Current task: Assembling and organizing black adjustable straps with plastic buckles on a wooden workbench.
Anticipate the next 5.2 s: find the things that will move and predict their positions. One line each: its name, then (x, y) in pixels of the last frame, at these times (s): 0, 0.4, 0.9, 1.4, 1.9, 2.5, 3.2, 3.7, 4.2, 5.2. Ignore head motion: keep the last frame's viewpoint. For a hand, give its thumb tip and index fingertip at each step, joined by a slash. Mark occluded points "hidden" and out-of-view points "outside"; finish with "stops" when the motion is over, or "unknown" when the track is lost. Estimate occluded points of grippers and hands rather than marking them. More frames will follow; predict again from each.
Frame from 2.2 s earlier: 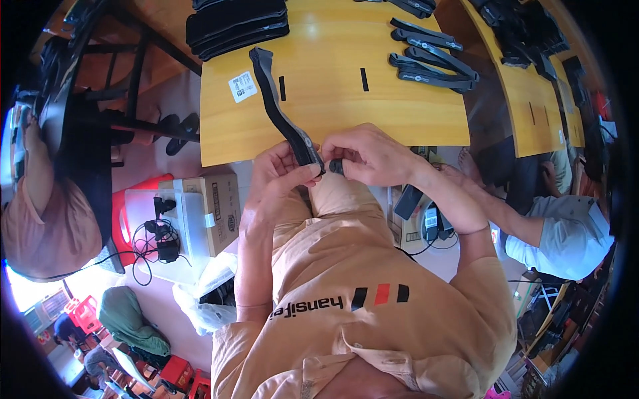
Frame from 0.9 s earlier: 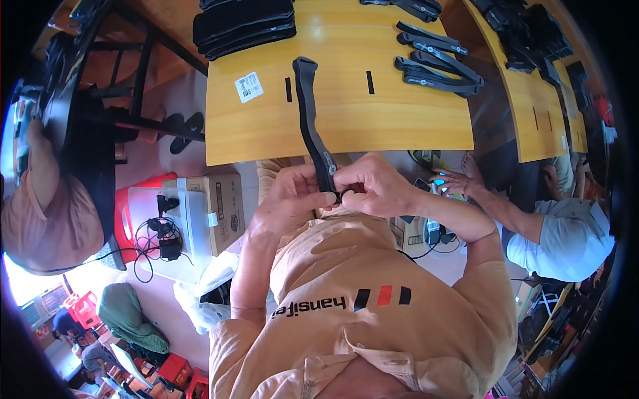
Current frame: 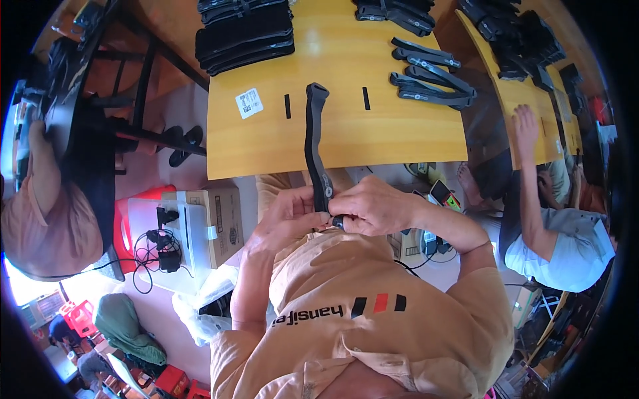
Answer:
stack of black straps: (313, 155) (320, 157) (301, 148) (335, 210) (235, 269) (228, 134) (232, 121) stops
black strap with buckle: hidden hidden hidden (353, 211) (467, 131) (383, 163) (357, 187) (332, 145) (321, 100) (320, 91)
left hand: (327, 216)/(335, 196) (328, 220)/(334, 202) (320, 198)/(323, 186) (298, 261)/(299, 258) (213, 299)/(222, 299) (242, 162)/(235, 150) (315, 157)/(308, 129) (287, 156)/(291, 160) (283, 99)/(284, 103) (282, 94)/(277, 95)
right hand: (343, 220)/(343, 218) (343, 221)/(345, 233) (332, 202)/(342, 205) (392, 186)/(382, 197) (505, 133)/(493, 147) (434, 169)/(414, 160) (409, 175)/(380, 167) (393, 138)/(380, 129) (376, 98)/(369, 97) (366, 86)/(362, 86)

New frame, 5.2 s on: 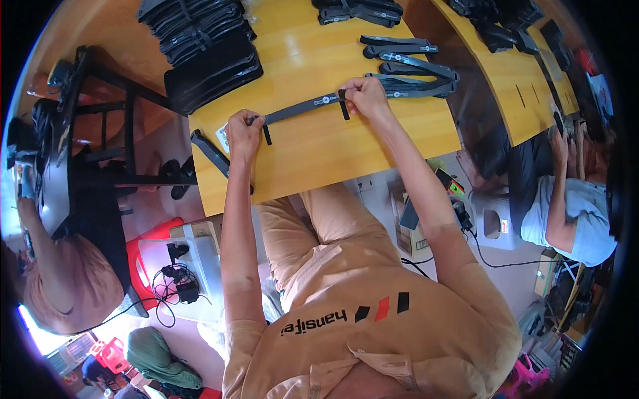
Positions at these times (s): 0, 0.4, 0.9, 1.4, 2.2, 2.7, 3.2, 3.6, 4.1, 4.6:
stack of black straps: (215, 157) (215, 157) (215, 157) (215, 157) (215, 157) (215, 157) (215, 157) (215, 157) (220, 163) (229, 196)
left hand: (261, 118)/(257, 120) (261, 118)/(255, 119) (261, 120)/(250, 112) (261, 120)/(251, 112) (261, 119)/(252, 115) (255, 118)/(251, 117) (298, 137)/(274, 112) (275, 147)/(255, 126) (235, 208)/(242, 200) (265, 199)/(270, 191)
right hand: (342, 93)/(339, 94) (341, 94)/(339, 95) (347, 96)/(340, 95) (348, 96)/(342, 95) (348, 95)/(346, 93) (360, 97)/(353, 91) (319, 131)/(320, 102) (333, 127)/(331, 101) (259, 187)/(248, 168) (291, 196)/(281, 188)

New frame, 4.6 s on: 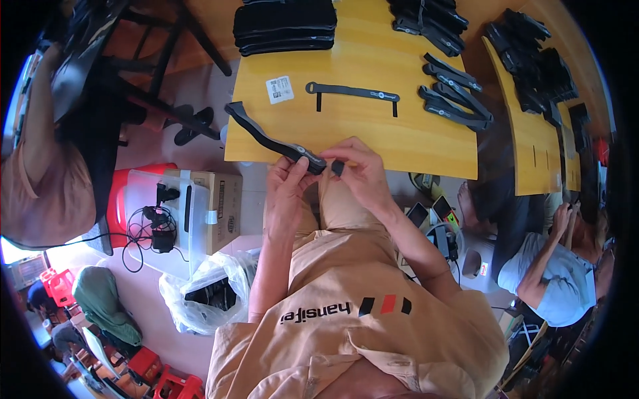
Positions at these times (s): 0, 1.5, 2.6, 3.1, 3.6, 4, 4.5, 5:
stack of black straps: (270, 142) (308, 129) (319, 130) (326, 131) (346, 144) (364, 182) (241, 229) (258, 121)
black strap with buckle: hidden hidden hidden hidden hidden hidden (521, 156) (415, 163)
left hand: (303, 158)/(308, 153) (339, 163)/(341, 158) (350, 175)/(347, 178) (354, 186)/(355, 190) (352, 191)/(350, 203) (359, 223)/(359, 238) (211, 249)/(213, 265) (261, 155)/(279, 167)
right hand: (330, 164)/(323, 153) (367, 175)/(356, 166) (362, 183)/(359, 173) (369, 189)/(368, 178) (372, 201)/(365, 190) (381, 222)/(383, 233) (551, 168)/(546, 172) (470, 191)/(461, 182)

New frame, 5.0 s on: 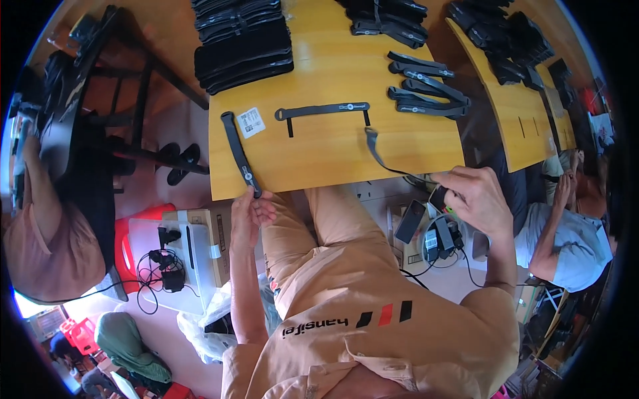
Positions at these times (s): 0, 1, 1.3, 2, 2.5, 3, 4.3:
black strap with buckle: (394, 171) (355, 176) (351, 170) (326, 124) (327, 119) stops
left hand: (247, 187)/(266, 196) (363, 178)/(361, 188) (324, 179)/(321, 183) (288, 127)/(287, 126) (288, 122)/(283, 121) (284, 121)/(281, 122) (283, 121)/(279, 122)
right hand: (455, 188)/(444, 182) (400, 173)/(391, 149) (398, 159)/(392, 153) (378, 119)/(374, 114) (378, 118)/(373, 113) (377, 117)/(375, 110) (377, 117)/(378, 110)

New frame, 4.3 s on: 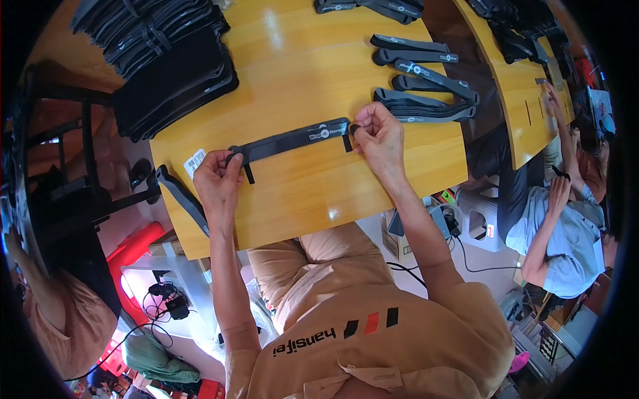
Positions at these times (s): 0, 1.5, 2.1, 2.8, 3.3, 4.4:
black strap with buckle: (293, 142) (292, 140) (290, 139) (281, 144) (284, 142) (284, 151)
left hand: (237, 155)/(234, 154) (237, 152)/(231, 154) (240, 149)/(234, 153) (314, 162)/(305, 129) (324, 170)/(303, 130) (218, 258)/(219, 247)
right hand: (357, 128)/(357, 119) (351, 123)/(353, 118) (351, 120)/(352, 115) (343, 146)/(331, 127) (342, 147)/(328, 127) (232, 233)/(217, 207)

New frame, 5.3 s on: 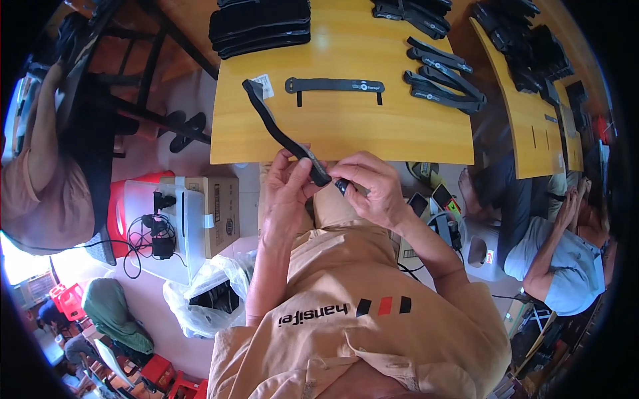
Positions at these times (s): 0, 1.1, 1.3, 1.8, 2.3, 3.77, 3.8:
stack of black straps: (279, 134) (278, 134) (279, 134) (288, 132) (289, 137) (315, 149) (316, 149)
left hand: (304, 159)/(306, 146) (328, 165)/(313, 151) (325, 164)/(312, 150) (331, 167)/(320, 151) (335, 175)/(330, 155) (329, 203)/(334, 187) (329, 206)/(335, 189)
right hand: (351, 182)/(335, 171) (350, 183)/(343, 171) (352, 183)/(343, 170) (350, 181)/(346, 169) (348, 182)/(345, 171) (346, 203)/(345, 196) (347, 206)/(345, 198)

